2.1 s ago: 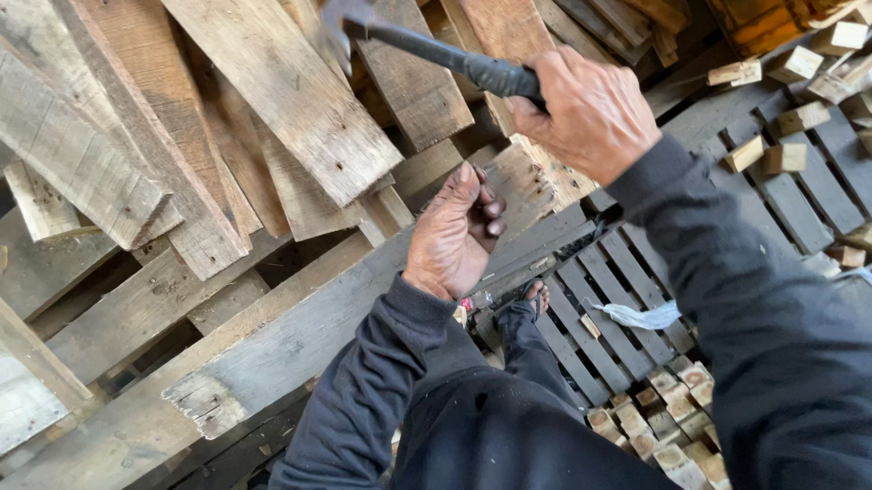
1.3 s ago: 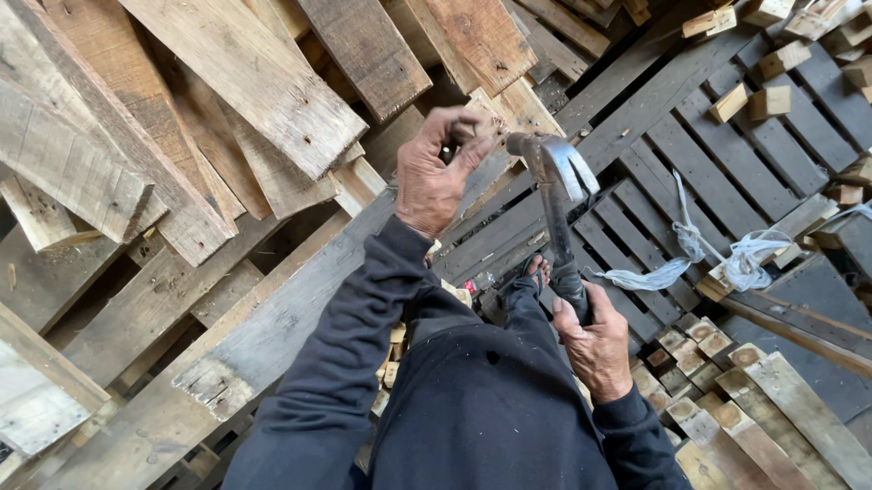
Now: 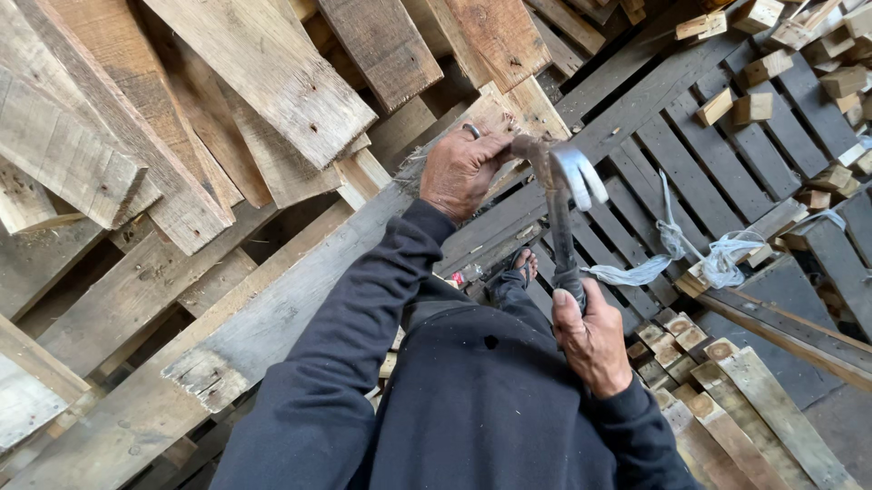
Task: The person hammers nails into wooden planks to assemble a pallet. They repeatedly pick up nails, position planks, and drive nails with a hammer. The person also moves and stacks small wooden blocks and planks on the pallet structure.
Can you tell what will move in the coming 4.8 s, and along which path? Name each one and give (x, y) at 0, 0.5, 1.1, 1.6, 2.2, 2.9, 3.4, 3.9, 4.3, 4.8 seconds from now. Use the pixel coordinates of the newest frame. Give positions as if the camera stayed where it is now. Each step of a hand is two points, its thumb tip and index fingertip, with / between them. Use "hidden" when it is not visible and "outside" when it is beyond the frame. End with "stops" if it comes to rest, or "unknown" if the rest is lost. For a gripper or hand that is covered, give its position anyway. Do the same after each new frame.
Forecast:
claw hammer with black grip: (560, 225) (611, 234) (854, 368) outside outside (581, 223) (564, 215) (568, 205) (585, 221) (566, 296)
few steel nails: hidden (480, 139) hidden hidden hidden (431, 97) (437, 105) (443, 113) (450, 111) (460, 123)
left hand: (510, 155)/(518, 144) (478, 138)/(487, 118) (439, 110)/(446, 98) (447, 98)/(435, 64) (447, 100)/(433, 67) (439, 100)/(443, 91) (439, 94)/(437, 90) (465, 90)/(458, 97) (461, 113)/(448, 110) (463, 130)/(447, 134)
right hand: (559, 304)/(560, 301) (593, 309)/(586, 309) (792, 346)/(706, 293) outside/(853, 309) outside/(855, 325) (630, 271)/(617, 291) (614, 270)/(605, 276) (597, 289)/(589, 279) (567, 283)/(567, 280) (563, 313)/(518, 324)

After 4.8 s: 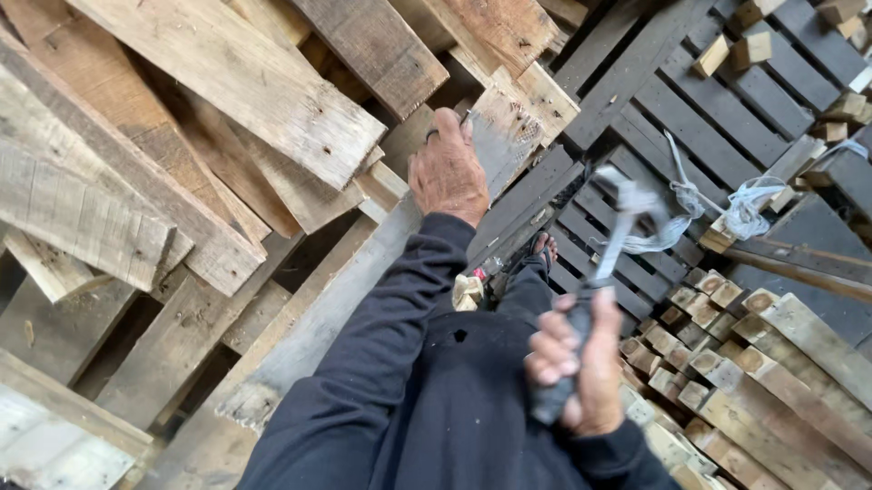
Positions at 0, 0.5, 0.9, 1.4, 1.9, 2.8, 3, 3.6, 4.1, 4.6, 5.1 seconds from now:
claw hammer with black grip: (602, 272) (538, 271) (603, 211) (602, 186) (709, 242) (626, 174) (611, 163) (669, 132) (593, 157) (452, 122) (420, 90)
left hand: (469, 125)/(454, 131) (469, 117)/(457, 132) (482, 128)/(471, 118) (498, 130)/(491, 117) (431, 135)/(412, 89) (419, 134)/(412, 101) (424, 136)/(416, 100) (427, 136)/(420, 98) (422, 127)/(415, 103) outside (413, 308)/(338, 252)
right hand: (602, 289)/(559, 308) (557, 292)/(520, 310) (575, 280)/(569, 286) (589, 265)/(592, 263) (629, 257)/(621, 233) outside/(848, 263) (640, 222)/(629, 249) (649, 244)/(641, 249) (601, 231)/(593, 241) (513, 175)/(522, 169) (435, 162)/(427, 146)

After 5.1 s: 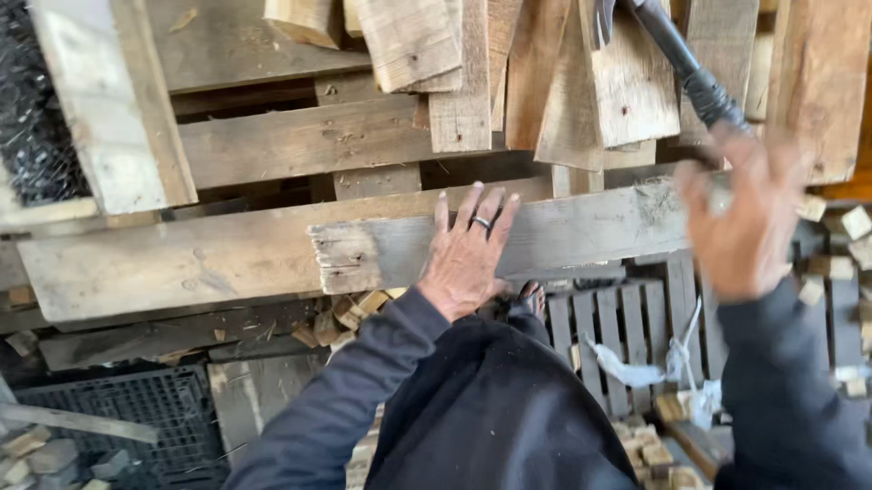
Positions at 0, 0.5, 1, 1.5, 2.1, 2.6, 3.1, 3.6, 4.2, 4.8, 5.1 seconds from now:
grey weathered plank: (525, 234) (532, 224) (528, 189) (538, 180) (542, 181) (545, 192) (532, 186) (533, 189) (544, 204) (432, 241) (432, 241)
light wooden block: hidden hidden hidden hidden hidden (275, 246) (250, 263) stops
left hand: (509, 286)/(510, 196) (519, 277)/(526, 183) (508, 247)/(523, 161) (339, 230)/(273, 207) (358, 258)/(339, 190) (283, 279)/(250, 220) (444, 265)/(410, 204) (516, 243)/(533, 169) (558, 258)/(569, 175) outside (2, 149)/outside
right hand: (669, 194)/(683, 179) (534, 267)/(546, 224) (537, 226)/(537, 191) (548, 223)/(543, 203) (567, 232)/(556, 219) (558, 225)/(549, 205) (549, 221)/(531, 196) (522, 232)/(527, 199) (547, 301)/(555, 261) (131, 176)/(114, 169) (161, 151)/(132, 116)

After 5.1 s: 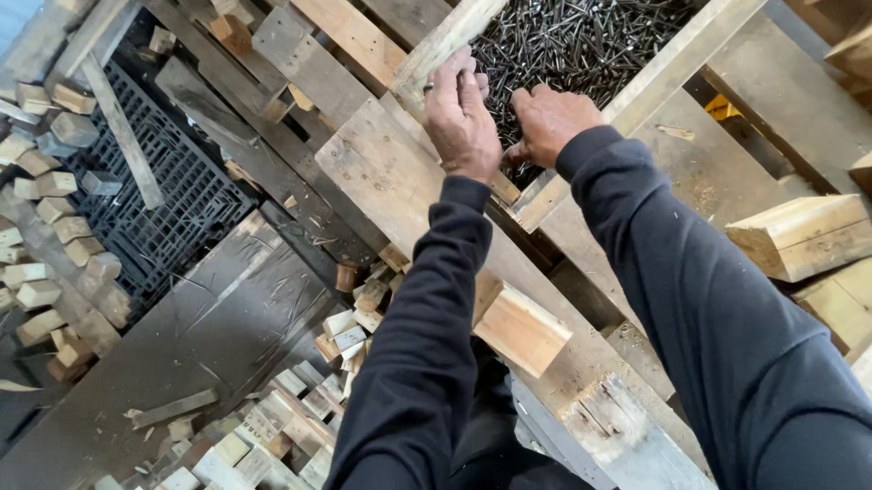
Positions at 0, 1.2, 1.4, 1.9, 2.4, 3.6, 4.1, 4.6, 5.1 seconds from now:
handful of steel nails: hidden hidden (523, 96) (487, 98) (617, 237) outside outside outside hidden
left hand: (466, 62)/(469, 40) (524, 29)/(548, 68) (505, 32)/(527, 61) (469, 55)/(489, 51) (627, 179)/(645, 195) outside outside outside (741, 448)/(746, 440)
right hand: (512, 151)/(528, 114) (530, 83)/(517, 73) (549, 71)/(530, 57) (540, 134)/(540, 128) (757, 192)/(748, 209) outside outside outside outside

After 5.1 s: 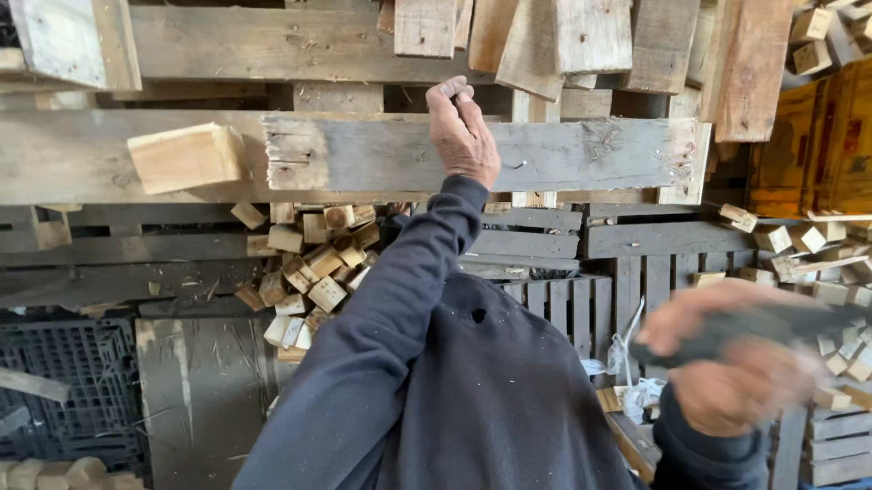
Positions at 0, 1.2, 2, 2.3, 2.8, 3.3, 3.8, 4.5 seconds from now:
claw hammer with black grip: (777, 327) (546, 231) (561, 232) (536, 218) (548, 221) (639, 236) (625, 330) (516, 214)
handful of steel nails: hidden hidden (447, 166) (454, 170) (474, 157) hidden hidden hidden
left hand: (459, 94)/(460, 85) (449, 88)/(457, 86) (439, 136)/(450, 129) (451, 144)/(461, 148) (485, 162)/(484, 149) (460, 118)/(449, 125) (458, 101)/(442, 128) (459, 101)/(445, 128)
right hand: (710, 332)/(652, 296) (553, 270)/(558, 280) (537, 280)/(535, 290) (527, 277)/(525, 290) (532, 296)/(530, 306) (606, 311)/(588, 299) (707, 342)/(658, 319) (569, 265)/(563, 272)

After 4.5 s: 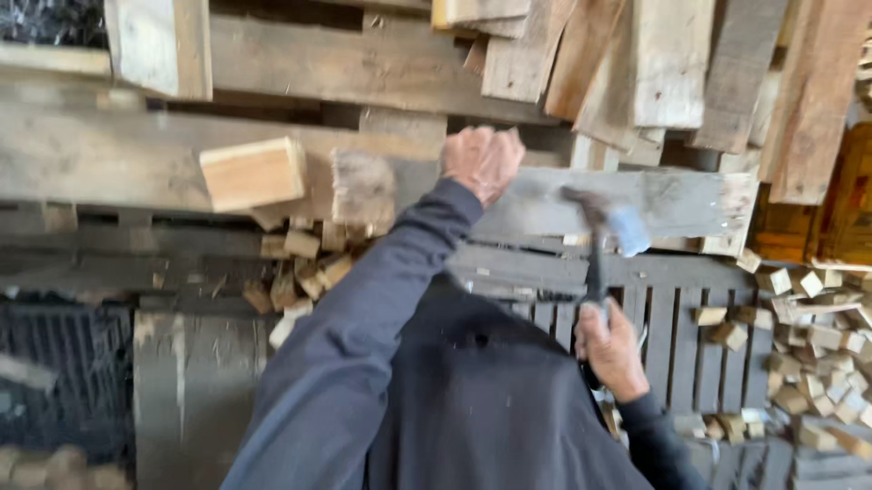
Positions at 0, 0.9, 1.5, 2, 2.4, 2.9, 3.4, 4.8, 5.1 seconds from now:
claw hammer with black grip: (597, 265) (671, 80) stops
grey weathered plank: (538, 199) (538, 199) (549, 184) (545, 186) (538, 183) (538, 187) (554, 196) (541, 189) (542, 188)
light wooden block: (252, 174) (252, 183) (300, 186) hidden hidden hidden hidden hidden hidden
left hand: (514, 135)/(495, 158) (265, 223)/(210, 156) (321, 220)/(279, 154) (338, 203)/(327, 168) (347, 191)/(336, 186) (357, 201)/(335, 182) (356, 204)/(338, 189) (361, 206)/(348, 145) (364, 204)/(367, 158)
right hand: (614, 306)/(604, 311) (510, 262)/(507, 264) (492, 200)/(469, 208) (459, 223)/(467, 224) (413, 206)/(394, 187) (412, 201)/(382, 184) (420, 208)/(388, 191) (407, 215)/(418, 184) (421, 193)/(399, 171)

